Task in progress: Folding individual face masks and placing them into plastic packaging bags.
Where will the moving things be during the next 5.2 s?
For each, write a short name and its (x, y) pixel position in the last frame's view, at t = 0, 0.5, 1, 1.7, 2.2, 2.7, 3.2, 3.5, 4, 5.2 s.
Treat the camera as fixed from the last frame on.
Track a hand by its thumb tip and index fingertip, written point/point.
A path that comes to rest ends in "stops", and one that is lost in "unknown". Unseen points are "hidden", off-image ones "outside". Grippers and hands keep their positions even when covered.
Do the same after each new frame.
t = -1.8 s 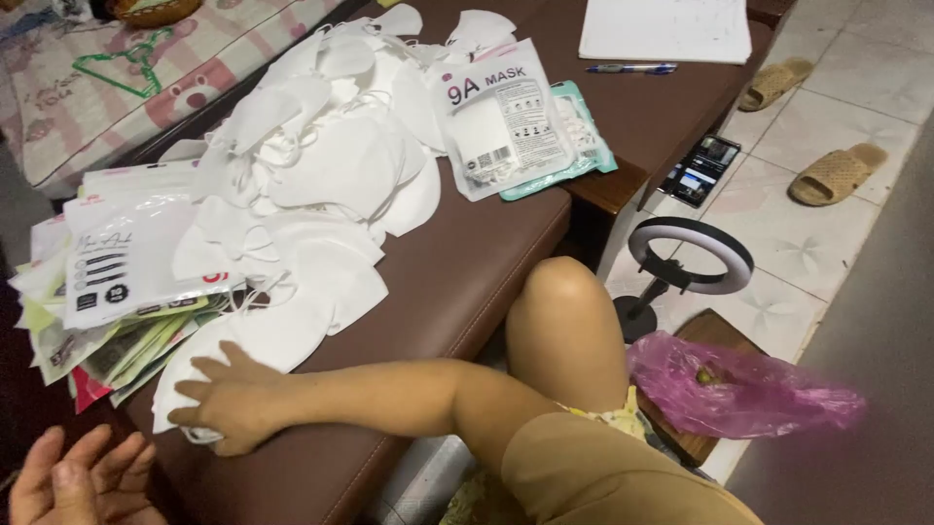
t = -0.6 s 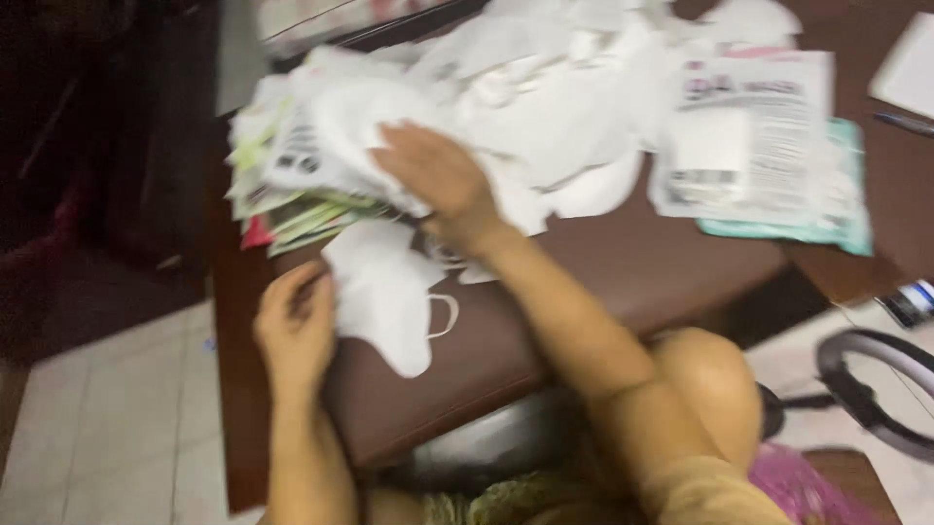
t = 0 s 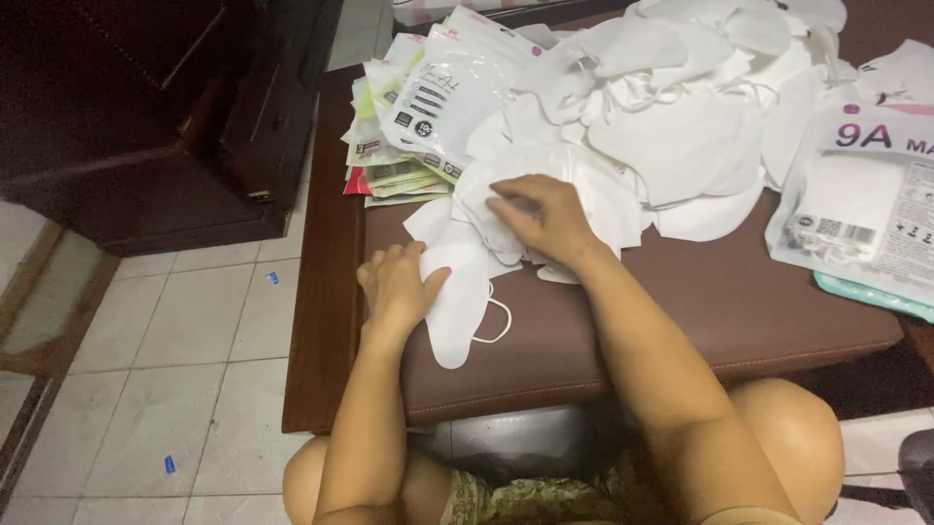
stack of white face masks: (455, 289) (444, 266) (428, 197) (283, 222) (311, 233) (374, 225) (413, 231) (412, 242) (395, 231) (433, 249)
white face mask: hidden hidden hidden (437, 238) (424, 180) (403, 211) (426, 218) hidden hidden hidden
white face mask: hidden hidden hidden hidden hidden hidden hidden hidden (495, 209) (449, 233)
left hand: (442, 274)/(421, 250) (429, 226)/(426, 222) (416, 203)/(415, 184) (313, 225)/(301, 209) (324, 220)/(323, 213) (384, 208)/(385, 208) (402, 221)/(347, 172) (403, 222)/(402, 201) (386, 221)/(384, 203) (412, 213)/(429, 217)
right hand: (492, 204)/(490, 188) (463, 225)/(456, 210) (511, 152)/(503, 142) (409, 288)/(407, 238) (455, 197)/(446, 168) (418, 228)/(423, 186) (452, 199)/(460, 160) (449, 198)/(452, 161) (516, 209)/(519, 174) (464, 200)/(462, 191)

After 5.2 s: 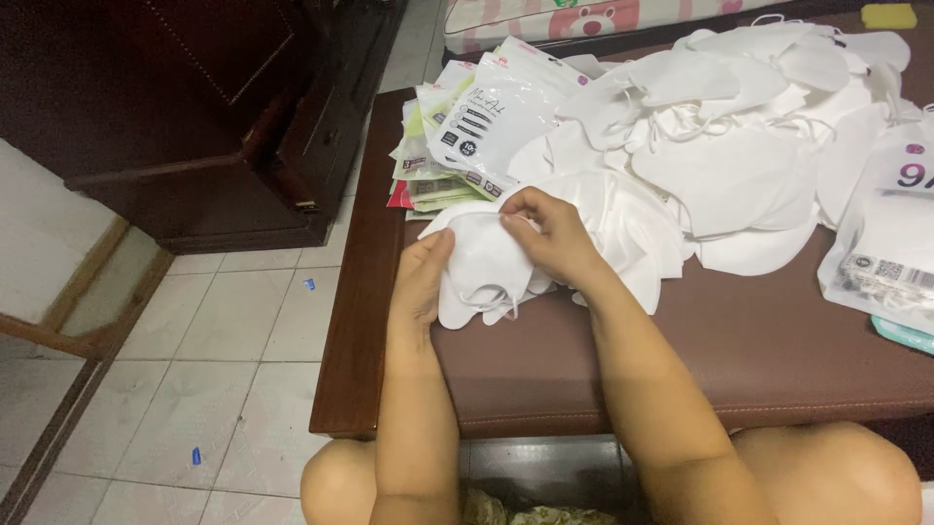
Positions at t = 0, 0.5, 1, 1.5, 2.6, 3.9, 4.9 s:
stack of white face masks: (476, 262) (451, 242) (445, 242) (461, 250) (452, 242) stops
white face mask: hidden (530, 227) (528, 226) (485, 240) hidden hidden hidden
white face mask: hidden hidden hidden hidden (534, 230) (543, 197) hidden
left hand: (453, 228)/(469, 233) (425, 233)/(408, 210) (421, 238)/(426, 218) (415, 213)/(443, 223) (429, 236)/(434, 218) (420, 236)/(425, 219) (422, 238)/(427, 215)
right hand: (505, 219)/(503, 211) (546, 222)/(551, 183) (557, 222)/(554, 212) (524, 205)/(523, 195) (557, 222)/(560, 191) (587, 169)/(592, 164) (552, 223)/(565, 179)

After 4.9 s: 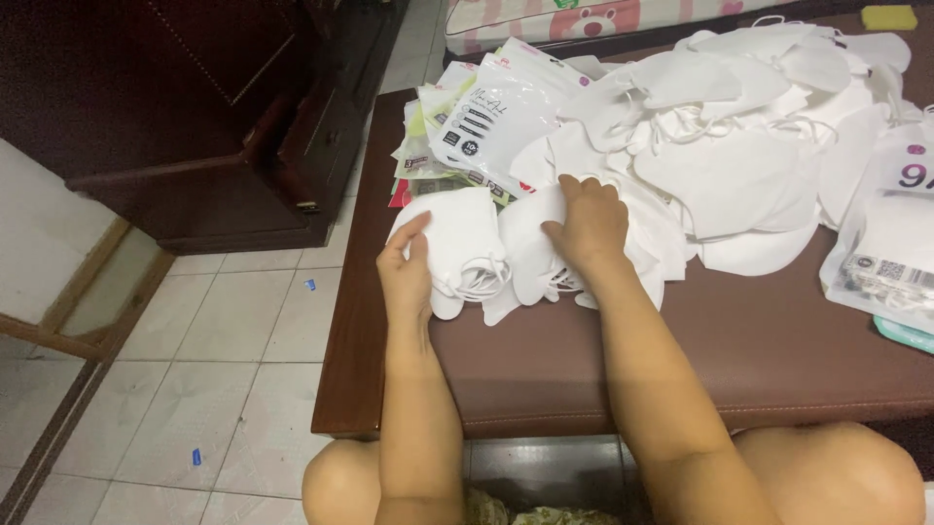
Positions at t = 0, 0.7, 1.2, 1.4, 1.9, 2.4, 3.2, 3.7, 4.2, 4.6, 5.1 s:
stack of white face masks: (450, 245) (443, 241) (460, 247) (449, 244) (444, 241) (466, 257) (454, 242) (451, 242) (476, 255) (453, 240) (455, 241)
white face mask: (534, 236) (537, 175) (465, 244) hidden hidden hidden hidden hidden hidden hidden hidden
white face mask: hidden hidden hidden (540, 233) (535, 222) (487, 231) hidden hidden hidden hidden hidden
white face mask: hidden hidden hidden hidden hidden hidden (551, 218) (557, 179) (479, 236) hidden hidden
left hand: (423, 239)/(427, 216) (410, 239)/(415, 219) (437, 222)/(436, 219) (422, 221)/(417, 219) (416, 223)/(413, 220) (435, 214)/(446, 217) (431, 216)/(428, 217) (432, 218)/(424, 218) (461, 222)/(450, 222) (430, 216)/(420, 218) (436, 216)/(424, 217)
right hand: (553, 224)/(565, 180) (594, 162)/(599, 159) (529, 191)/(534, 183) (558, 202)/(573, 182) (572, 180)/(575, 173) (536, 188)/(540, 180) (590, 210)/(606, 171) (610, 156)/(606, 150) (522, 198)/(524, 192) (571, 216)/(584, 177) (585, 211)/(584, 199)

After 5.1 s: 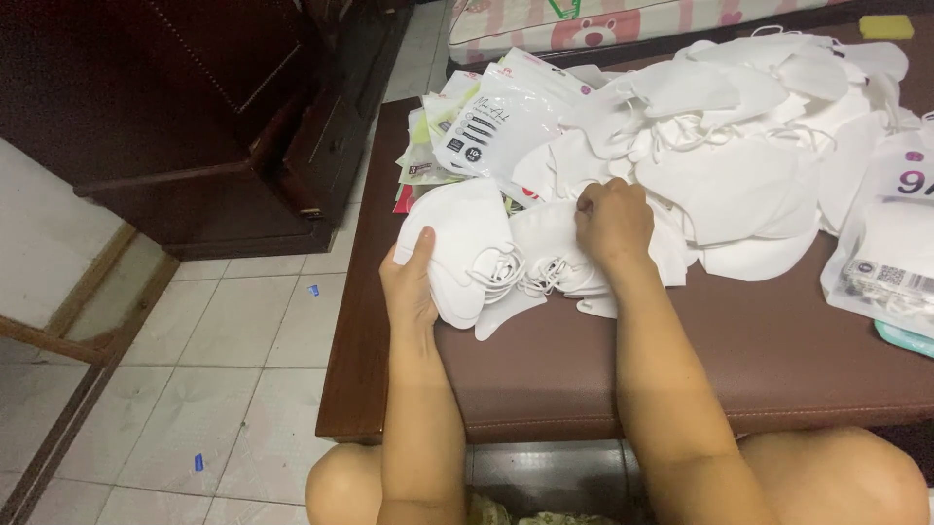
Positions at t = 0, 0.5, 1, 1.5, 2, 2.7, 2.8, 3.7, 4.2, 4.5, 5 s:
stack of white face masks: (458, 248) (458, 248) (457, 248) (457, 249) (479, 266) (448, 247) (448, 246) (469, 256) (486, 270) (442, 245) (425, 240)
white face mask: (549, 236) (549, 236) (553, 226) (569, 193) (496, 241) hidden hidden hidden hidden hidden hidden
white face mask: hidden hidden hidden hidden hidden (548, 234) (548, 234) (547, 190) (486, 248) hidden hidden
left hand: (439, 223)/(428, 224) (440, 223)/(427, 223) (438, 224)/(426, 223) (439, 223)/(429, 224) (446, 223)/(447, 228) (420, 222)/(417, 221) (421, 222)/(418, 222) (442, 241)/(424, 215) (455, 234)/(450, 239) (401, 223)/(406, 229) (382, 229)/(386, 233)
right hand: (587, 218)/(586, 207) (587, 219)/(584, 209) (597, 199)/(591, 191) (631, 165)/(630, 158) (550, 194)/(543, 188) (576, 227)/(589, 192) (581, 227)/(591, 194) (566, 178)/(580, 154) (518, 224)/(521, 190) (566, 234)/(577, 194) (586, 203)/(592, 183)

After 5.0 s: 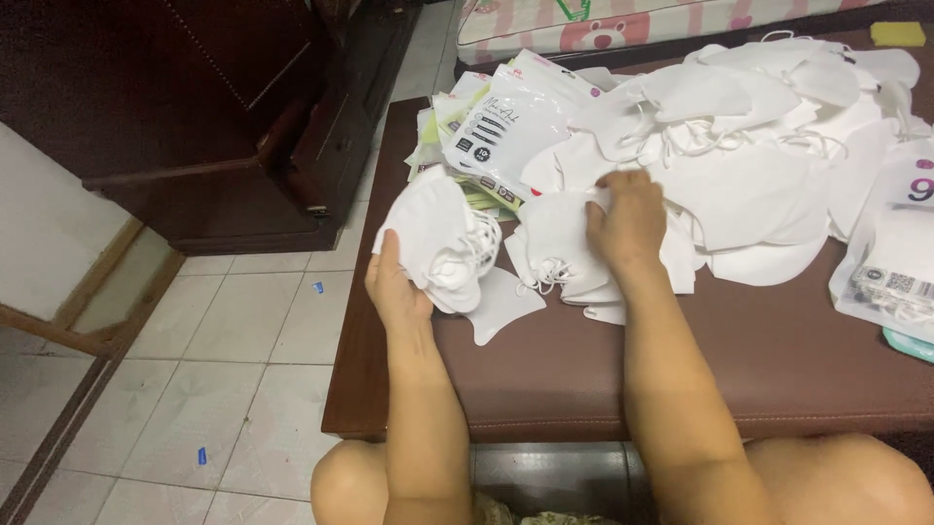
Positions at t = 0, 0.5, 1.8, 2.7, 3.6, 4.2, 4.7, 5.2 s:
stack of white face masks: (435, 241) (409, 234) (445, 245) (470, 262) (477, 266) (474, 264) (463, 260) (482, 270)
white face mask: (504, 302) (480, 300) (446, 226) hidden hidden hidden hidden hidden
white face mask: hidden hidden (549, 239) (556, 210) (484, 240) hidden hidden hidden
white face mask: hidden hidden hidden hidden hidden (555, 240) (545, 182) (491, 253)
left hand: (392, 228)/(395, 232) (363, 235)/(371, 231) (407, 223)/(413, 229) (444, 229)/(440, 235) (450, 230)/(447, 235) (449, 232)/(444, 235) (443, 235)/(437, 235) (475, 242)/(471, 224)
right hand: (596, 206)/(603, 186) (489, 293)/(498, 267) (558, 227)/(564, 203) (581, 196)/(591, 184) (554, 219)/(554, 199) (589, 229)/(588, 213) (594, 168)/(597, 156) (516, 211)/(511, 210)

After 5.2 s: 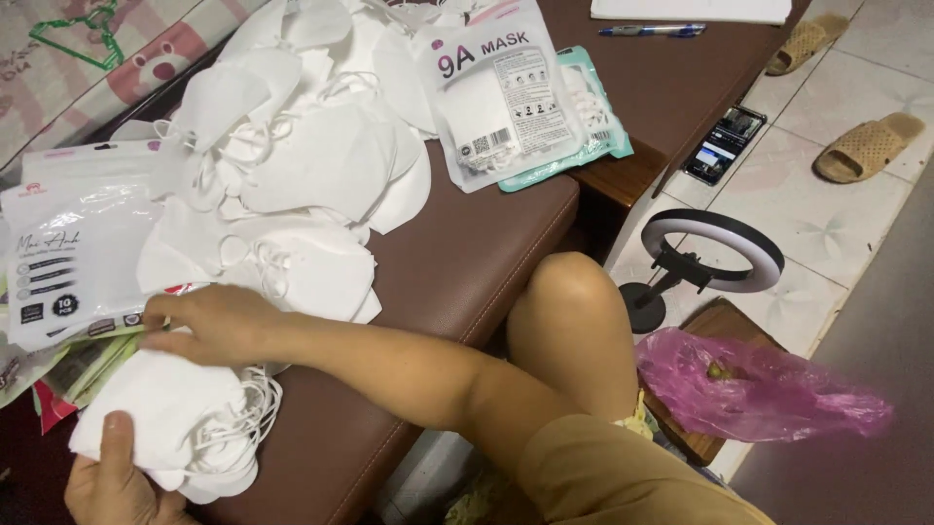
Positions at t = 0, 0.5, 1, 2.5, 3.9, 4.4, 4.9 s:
stack of white face masks: (175, 420) (179, 414) (189, 414) (141, 432) (87, 460) (77, 464) (143, 430)
white face mask: hidden (252, 327) (261, 330) (185, 267) hidden hidden hidden
white face mask: hidden hidden hidden hidden (290, 367) (227, 325) (146, 367)
left hand: (122, 414)/(114, 391) (130, 413)/(115, 404) (124, 410)/(118, 415) (58, 450)/(77, 442) outside/(28, 487) outside/(12, 492) (38, 443)/(64, 420)
right hand: (141, 343)/(154, 335) (257, 304)/(234, 305) (259, 311)/(243, 291) (204, 254)/(205, 238) (282, 399)/(250, 396) (192, 294)/(190, 283) (171, 312)/(184, 298)

